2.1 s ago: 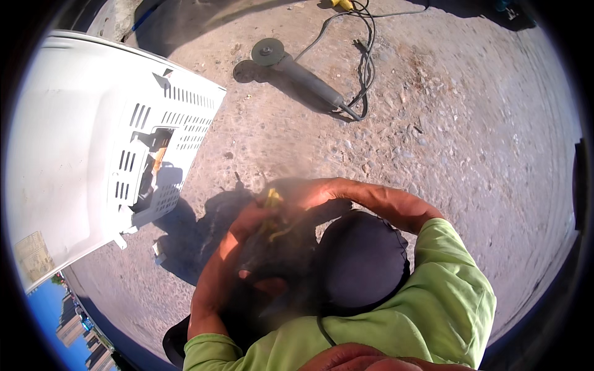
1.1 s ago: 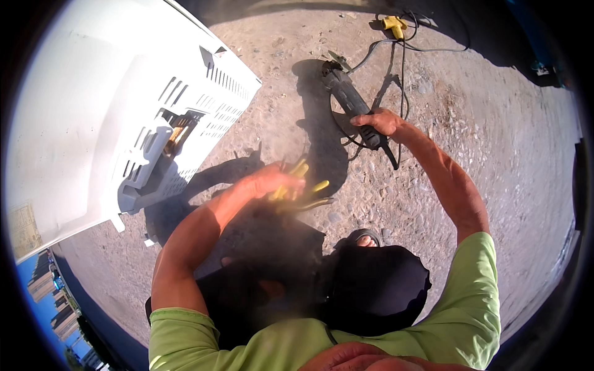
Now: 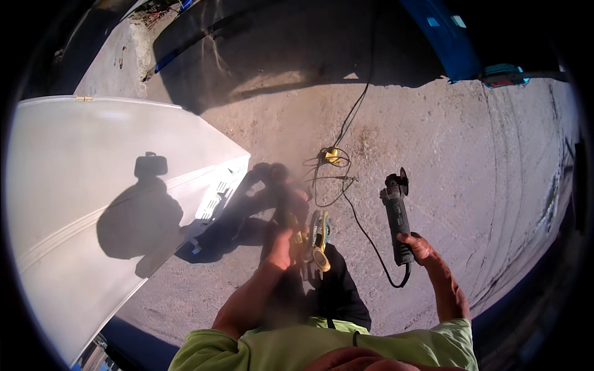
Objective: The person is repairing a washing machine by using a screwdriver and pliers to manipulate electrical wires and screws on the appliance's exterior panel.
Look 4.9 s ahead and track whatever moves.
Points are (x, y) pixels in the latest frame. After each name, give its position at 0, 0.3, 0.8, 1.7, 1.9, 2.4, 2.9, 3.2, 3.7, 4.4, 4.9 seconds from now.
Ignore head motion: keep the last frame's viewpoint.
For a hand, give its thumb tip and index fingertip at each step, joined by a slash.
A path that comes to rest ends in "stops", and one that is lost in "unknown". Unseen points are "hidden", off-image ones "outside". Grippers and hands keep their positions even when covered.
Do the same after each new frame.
black corded angle grinder: (397, 215) (441, 166) (429, 37) outside outside outside outside hidden hidden hidden hidden
bunch of yellow-handled pliers and hand tools: (313, 241) (311, 205) (271, 76) outside outside outside outside outside outside (258, 16) (254, 32)
left hand: (289, 224)/(299, 229) (289, 176)/(300, 179) (249, 60)/(260, 59) outside outside outside outside outside outside (259, 25)/(259, 23) (258, 35)/(257, 34)
right hand: (399, 234)/(395, 243) (445, 183)/(435, 195) (432, 54)/(432, 66) outside outside outside outside outside outside (236, 43)/(236, 43) (254, 80)/(249, 80)

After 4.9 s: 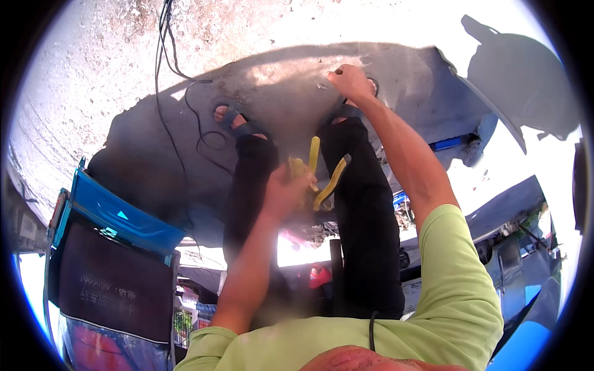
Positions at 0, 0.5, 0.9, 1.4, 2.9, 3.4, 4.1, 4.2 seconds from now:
bunch of yellow-handled pliers and hand tools: (314, 178) (309, 175) (302, 165) (300, 161) (303, 156) stops
left hand: (307, 172)/(310, 173) (309, 170)/(307, 170) (303, 163)/(300, 164) (301, 163)/(298, 165) (303, 157)/(298, 154) (306, 154)/(298, 156) stops
right hand: (329, 75)/(338, 77) (326, 64)/(331, 66) (310, 29)/(306, 31) (295, 12)/(300, 13) outside outside outside outside

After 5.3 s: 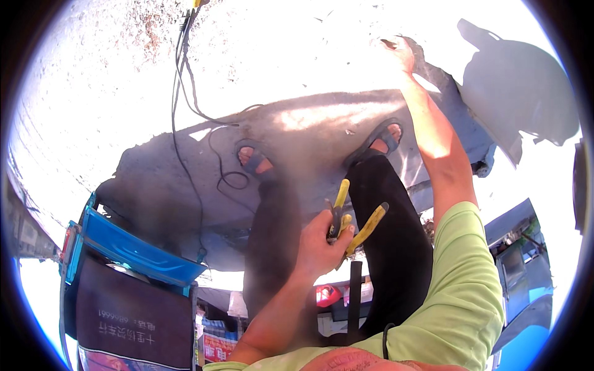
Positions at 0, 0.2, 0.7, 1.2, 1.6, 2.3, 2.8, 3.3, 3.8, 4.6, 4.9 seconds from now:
bunch of yellow-handled pliers and hand tools: (345, 223) (345, 222) (346, 220) (345, 219) (345, 220) (344, 222) (344, 221) (344, 220) (342, 222) (333, 221) (323, 219)
left hand: (349, 229)/(340, 224) (349, 230)/(338, 225) (348, 227)/(339, 223) (352, 225)/(339, 226) (351, 226)/(340, 224) (348, 227)/(340, 223) (351, 226)/(339, 226) (349, 227)/(339, 220) (348, 231)/(339, 222) (337, 227)/(331, 221) (326, 214)/(324, 210)
right hand: (382, 42)/(388, 41) (375, 45)/(383, 40) (373, 47)/(379, 43) (375, 45)/(381, 41) (375, 55)/(368, 61) (367, 33)/(373, 31) (359, 40)/(361, 39) (332, 46)/(332, 43) (326, 43)/(333, 40) (338, 61)/(338, 65) (337, 105)/(345, 106)

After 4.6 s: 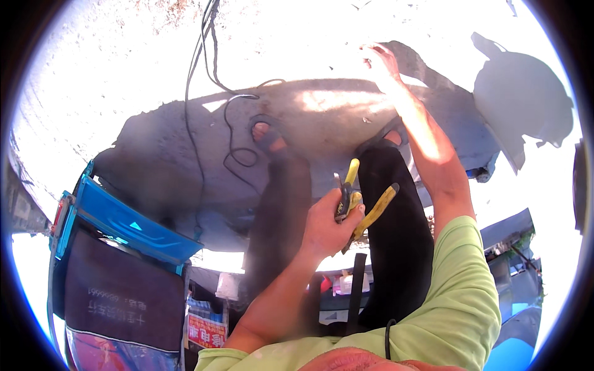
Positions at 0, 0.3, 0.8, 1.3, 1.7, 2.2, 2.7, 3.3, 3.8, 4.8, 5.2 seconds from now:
bunch of yellow-handled pliers and hand tools: (354, 202) (344, 199) (331, 205) (316, 223) (314, 257) (340, 279) (423, 297) (432, 301) (405, 293) (361, 303) (347, 305)
left hand: (358, 207)/(351, 202) (348, 194)/(345, 191) (334, 196)/(333, 192) (292, 215)/(303, 216) (299, 261)/(304, 256) (327, 279)/(329, 275) (412, 293)/(416, 291) (423, 300)/(426, 296) (400, 293)/(402, 291) (365, 305)/(367, 302) (339, 301)/(340, 299)
right hand: (363, 49)/(363, 53) (361, 90)/(369, 92) (377, 134)/(376, 131) (375, 163)/(382, 184) (439, 177)/(449, 193) (408, 200)/(422, 217) (312, 210)/(337, 231) (266, 242)/(286, 261) (296, 295)/(306, 305) (265, 308)/(268, 311) (261, 308)/(263, 312)

